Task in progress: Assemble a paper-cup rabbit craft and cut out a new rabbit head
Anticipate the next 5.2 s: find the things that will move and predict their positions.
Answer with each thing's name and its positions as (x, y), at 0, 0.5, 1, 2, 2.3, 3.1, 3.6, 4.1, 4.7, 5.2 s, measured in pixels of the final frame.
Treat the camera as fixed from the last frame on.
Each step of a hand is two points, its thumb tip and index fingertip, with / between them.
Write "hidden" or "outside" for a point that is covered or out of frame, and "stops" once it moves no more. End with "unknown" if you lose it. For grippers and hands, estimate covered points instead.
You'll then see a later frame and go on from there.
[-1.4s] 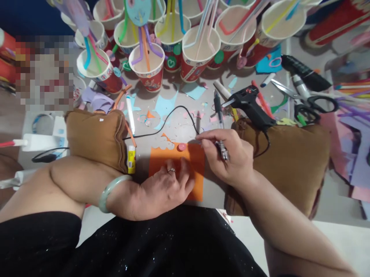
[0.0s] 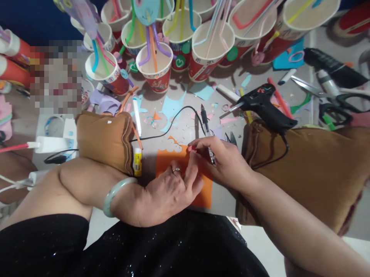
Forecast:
clear pen with black grip: (208, 135) (226, 131) (214, 134) (213, 134) (228, 134) (184, 127) (182, 133) (186, 128) (205, 128) (217, 140)
orange paper sheet: (184, 173) (188, 172) (183, 169) (178, 170) (181, 169) (182, 167) (181, 166) (181, 166) (182, 168) (183, 170)
left hand: (185, 177)/(191, 169) (183, 175)/(186, 175) (187, 181)/(194, 170) (187, 179)/(196, 165) (187, 179)/(188, 169) (188, 181)/(192, 171) stops
right hand: (197, 152)/(195, 151) (211, 146)/(204, 143) (199, 155)/(198, 151) (197, 155)/(198, 152) (218, 141)/(208, 127) (175, 128)/(183, 129) (172, 137)/(180, 136) (176, 131)/(183, 132) (189, 132)/(200, 135) (204, 138)/(207, 147)

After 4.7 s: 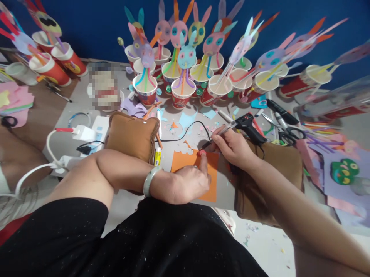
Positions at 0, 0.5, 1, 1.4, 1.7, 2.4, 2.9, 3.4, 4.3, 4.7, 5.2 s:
clear pen with black grip: (220, 135) (227, 144) (231, 157) (229, 166) (225, 171) (222, 181) (221, 189) (222, 189) (215, 145) (223, 146) (226, 147)
orange paper sheet: (194, 168) (195, 169) (197, 173) (197, 175) (198, 175) (194, 167) (195, 164) (195, 164) (192, 165) stops
left hand: (200, 176)/(202, 171) (199, 174)/(200, 171) (196, 177)/(194, 168) (196, 177)/(195, 167) (196, 177)/(194, 169) (198, 176)/(199, 171) (201, 176)/(199, 172) (200, 177)/(199, 173) (200, 175)/(206, 169) (201, 181)/(207, 175) (197, 181)/(202, 178)
right hand: (209, 136)/(213, 140) (219, 141)/(217, 150) (223, 153)/(219, 158) (222, 163)/(220, 165) (220, 168)/(219, 170) (213, 174)/(213, 173) (207, 177)/(206, 171) (207, 177)/(206, 170) (209, 158)/(199, 152) (206, 154)/(205, 148) (206, 158)/(211, 148)

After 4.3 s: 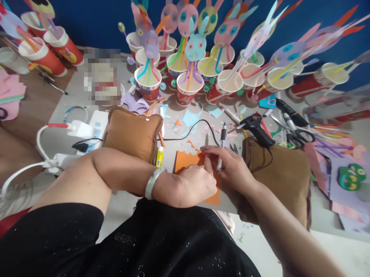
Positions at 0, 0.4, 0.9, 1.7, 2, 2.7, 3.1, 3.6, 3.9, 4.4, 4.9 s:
clear pen with black grip: (221, 146) (229, 148) (234, 149) (224, 150) (224, 151) (234, 148) (233, 147) (227, 150) (227, 150) (230, 150) (225, 151)
orange paper sheet: (195, 166) (196, 167) (195, 167) (192, 166) (194, 165) (205, 173) stops
left hand: (204, 177)/(209, 171) (205, 184)/(211, 177) (201, 183)/(205, 180) (204, 180)/(207, 173) (205, 175)/(209, 166) (198, 175)/(193, 175) stops
right hand: (214, 159)/(203, 153) (210, 155)/(210, 149) (211, 159)/(216, 149) (204, 161)/(206, 152) (205, 161)/(206, 152) (222, 158)/(220, 153) (223, 159)/(221, 155) (219, 161)/(217, 158) (220, 161)/(217, 159) (222, 160)/(220, 158) (222, 162)/(216, 160)

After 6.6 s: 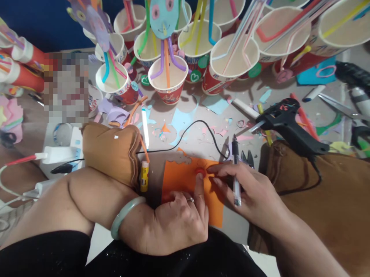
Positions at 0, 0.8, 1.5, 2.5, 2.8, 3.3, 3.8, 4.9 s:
clear pen with black grip: (236, 170) (230, 171) (229, 170) (269, 172) (220, 154) (190, 156) (191, 155) (235, 175)
left hand: (194, 205)/(192, 195) (195, 204)/(191, 197) (195, 202)/(194, 193) (193, 202)/(199, 187) (194, 203)/(206, 185) (197, 204)/(211, 189) (198, 205)/(211, 192) (197, 207)/(205, 193)
right hand: (217, 179)/(217, 179) (220, 179)/(215, 181) (217, 178)/(213, 180) (241, 163)/(236, 154) (197, 164)/(203, 166) (180, 165)/(184, 164) (180, 164)/(187, 162) (212, 171)/(213, 173)

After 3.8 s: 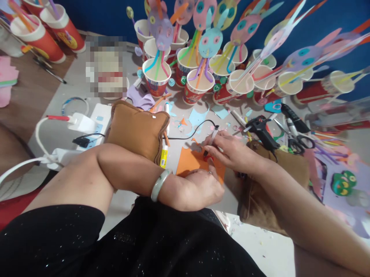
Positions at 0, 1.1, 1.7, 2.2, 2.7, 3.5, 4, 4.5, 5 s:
clear pen with black grip: (211, 142) (242, 156) (245, 176) (242, 183) (234, 196) (234, 198) (242, 184) (246, 160) (230, 143)
left hand: (210, 182)/(216, 175) (209, 184)/(212, 176) (209, 184)/(215, 176) (209, 183)/(215, 177) (210, 185)/(209, 180) (210, 186)/(209, 179) (209, 186)/(211, 178) stops
right hand: (204, 147)/(204, 149) (226, 154)/(222, 158) (227, 168)/(226, 169) (222, 173)/(222, 171) (214, 181)/(215, 177) (215, 183)/(212, 178) (225, 173)/(225, 171) (228, 153)/(229, 161) (215, 143)/(220, 155)

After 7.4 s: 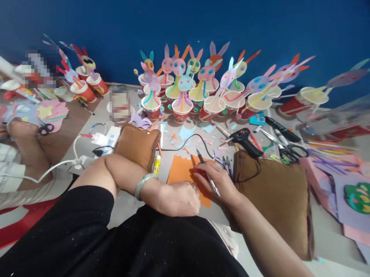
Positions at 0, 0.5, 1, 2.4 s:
clear pen with black grip: (208, 174) (204, 175) (201, 175) (201, 176)
orange paper sheet: (185, 174) (193, 182) (188, 182) (189, 183)
small brown cushion with white tag: (138, 145) (138, 145) (134, 160) (134, 158)
left hand: (190, 197)/(188, 199) (167, 156)/(172, 151) (140, 143)/(148, 129) (179, 141)/(180, 140)

